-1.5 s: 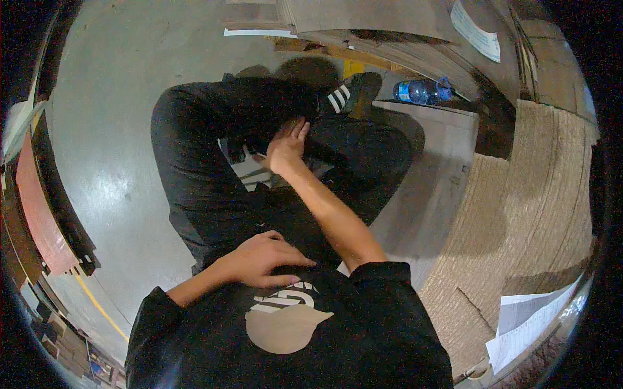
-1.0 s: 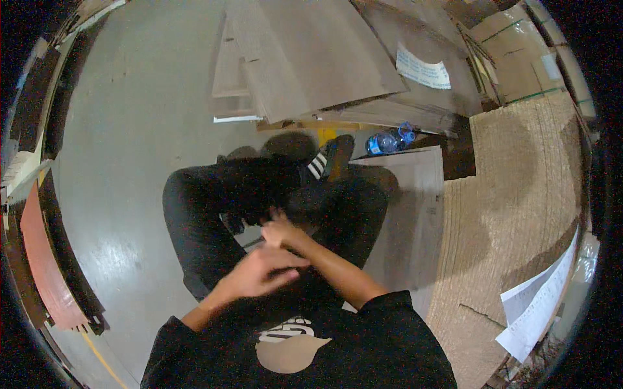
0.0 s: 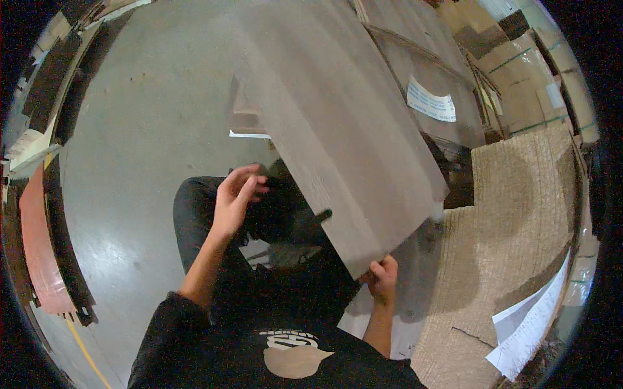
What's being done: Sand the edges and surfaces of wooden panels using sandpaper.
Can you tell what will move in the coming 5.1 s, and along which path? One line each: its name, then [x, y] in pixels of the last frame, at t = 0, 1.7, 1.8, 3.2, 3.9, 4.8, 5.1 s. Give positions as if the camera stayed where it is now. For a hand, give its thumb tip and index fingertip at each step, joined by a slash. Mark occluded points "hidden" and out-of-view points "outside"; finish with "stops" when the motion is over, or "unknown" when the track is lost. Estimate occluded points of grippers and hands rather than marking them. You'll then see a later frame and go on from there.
notched grey-brown wooden panel: [336, 126] [292, 92] [293, 94] [314, 108] [309, 118] stops
maroon sandpaper sheet with printed white back: [430, 102] [448, 102] [450, 104] [419, 221] [328, 219] [307, 199] [278, 226]
left hand: [257, 179]/[258, 171] [269, 128]/[266, 140] [271, 130]/[267, 142] [314, 152]/[318, 162] [315, 215]/[312, 198] [267, 190]/[280, 186] [278, 220]/[285, 202]
right hand: [371, 264]/[372, 262] [414, 94]/[419, 91] [418, 96]/[422, 92] [422, 248]/[425, 248] [350, 225]/[369, 202] [302, 233]/[296, 219] [295, 254]/[282, 244]

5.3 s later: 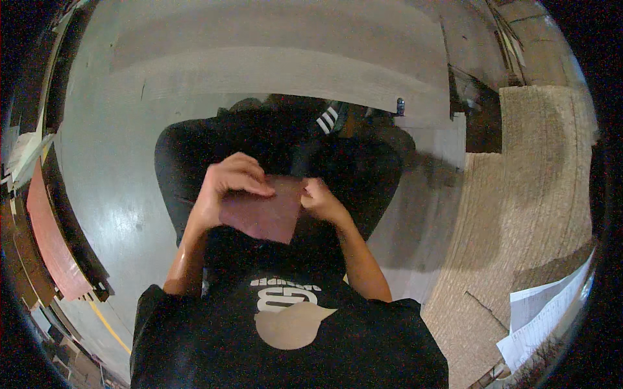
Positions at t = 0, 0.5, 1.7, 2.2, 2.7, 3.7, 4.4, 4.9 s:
maroon sandpaper sheet with printed white back: [265, 209] [304, 161] [288, 196] [266, 204] [265, 205] [263, 194] [262, 178] [267, 188]
left hand: [257, 210]/[270, 187] [260, 210]/[289, 187] [268, 205]/[268, 187] [251, 197]/[256, 163] [246, 210]/[252, 172] [250, 182]/[252, 169] [236, 178]/[252, 148] [252, 177]/[257, 162]
right hand: [297, 196]/[293, 187] [322, 168]/[312, 162] [335, 166]/[334, 156] [320, 192]/[314, 181] [326, 180]/[317, 172] [291, 236]/[286, 231] [282, 228]/[276, 217] [289, 245]/[284, 234]

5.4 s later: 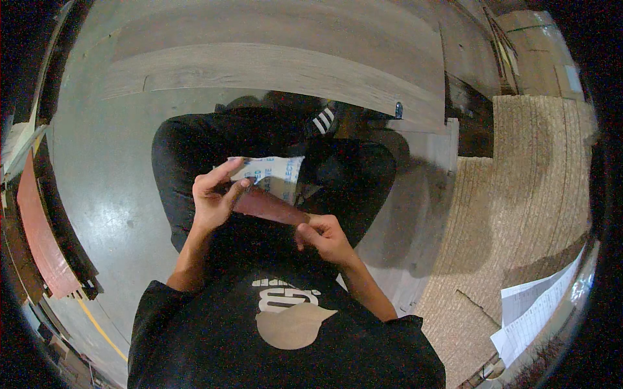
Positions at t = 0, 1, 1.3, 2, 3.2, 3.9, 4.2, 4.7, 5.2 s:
maroon sandpaper sheet with printed white back: [270, 189] [280, 217] [289, 216] [285, 217] [270, 224] [277, 211] [275, 219] [269, 234] [285, 202]
left hand: [246, 179]/[240, 156] [254, 225]/[266, 215] [256, 227]/[274, 221] [244, 224]/[272, 217] [251, 240]/[259, 227] [260, 220]/[266, 206] [257, 234]/[267, 219] [245, 253]/[260, 245] [270, 212]/[270, 195]
right hand: [299, 229]/[299, 240] [318, 207]/[319, 203] [316, 201]/[317, 208] [307, 200]/[308, 209] [287, 241]/[281, 228] [299, 233]/[301, 227] [305, 235]/[303, 226] [303, 242]/[300, 236] [301, 207]/[306, 209]

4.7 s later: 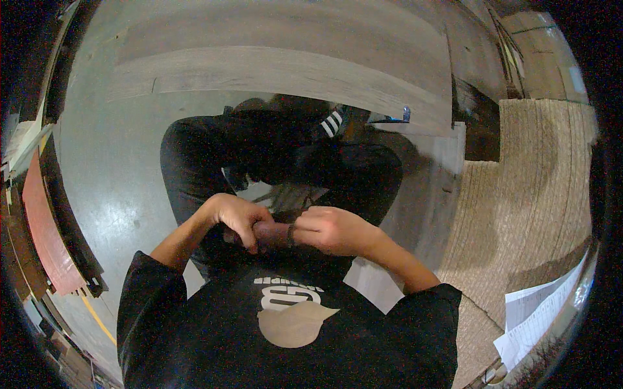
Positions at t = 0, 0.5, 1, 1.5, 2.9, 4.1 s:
maroon sandpaper sheet with printed white back: [274, 234] [289, 202] [286, 203] [293, 211] [286, 232] [290, 196]
left hand: [250, 252]/[264, 245] [275, 213]/[275, 195] [276, 214]/[275, 200] [280, 222]/[282, 210] [270, 246]/[272, 236] [280, 204]/[276, 193]
right hand: [307, 242]/[304, 236] [305, 207]/[310, 209] [304, 206]/[309, 219] [309, 214]/[315, 225] [310, 246]/[311, 238] [314, 200]/[306, 215]

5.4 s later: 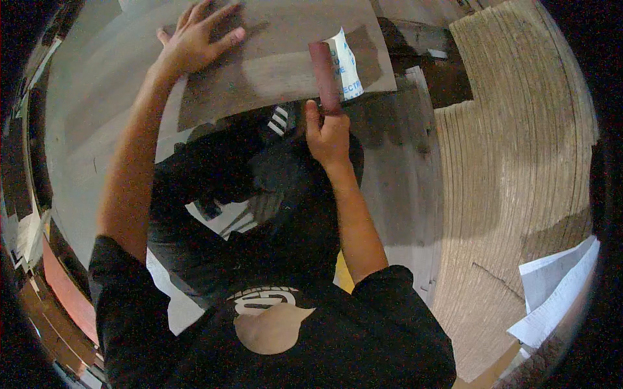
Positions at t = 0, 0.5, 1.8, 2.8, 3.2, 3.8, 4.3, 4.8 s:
maroon sandpaper sheet with printed white back: [333, 72] [330, 109] [379, 107] [337, 100] [342, 116] [339, 102] [334, 119] [359, 95]
left hand: [250, 44]/[236, 7] [243, 13]/outside [239, 17]/outside unknown
right hand: [308, 109]/[315, 104] [312, 144]/[310, 155] [345, 153]/[341, 158] [320, 137]/[313, 162] [329, 147]/[310, 167] [305, 134]/[308, 143] [312, 153]/[307, 163] [328, 143]/[319, 148]

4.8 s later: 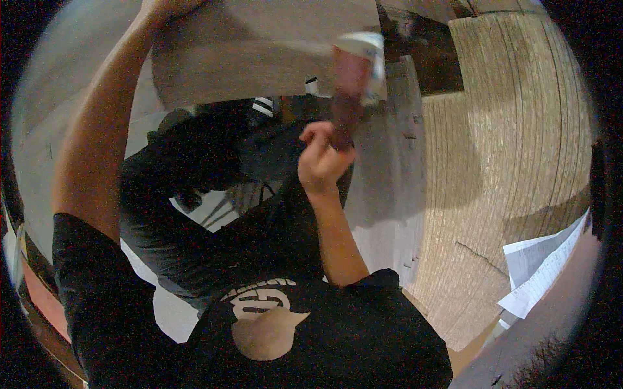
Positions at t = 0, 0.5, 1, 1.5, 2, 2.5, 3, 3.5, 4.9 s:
maroon sandpaper sheet with printed white back: [354, 80] [321, 80] [307, 92] [301, 114] [306, 168] [298, 116] [331, 91] [323, 89] [328, 75]
right hand: [320, 129]/[307, 134] [288, 105]/[283, 113] [288, 113]/[280, 109] [280, 137]/[269, 150] [303, 212]/[285, 205] [295, 153]/[282, 167] [330, 134]/[311, 150] [289, 124]/[279, 146] [305, 125]/[292, 130]

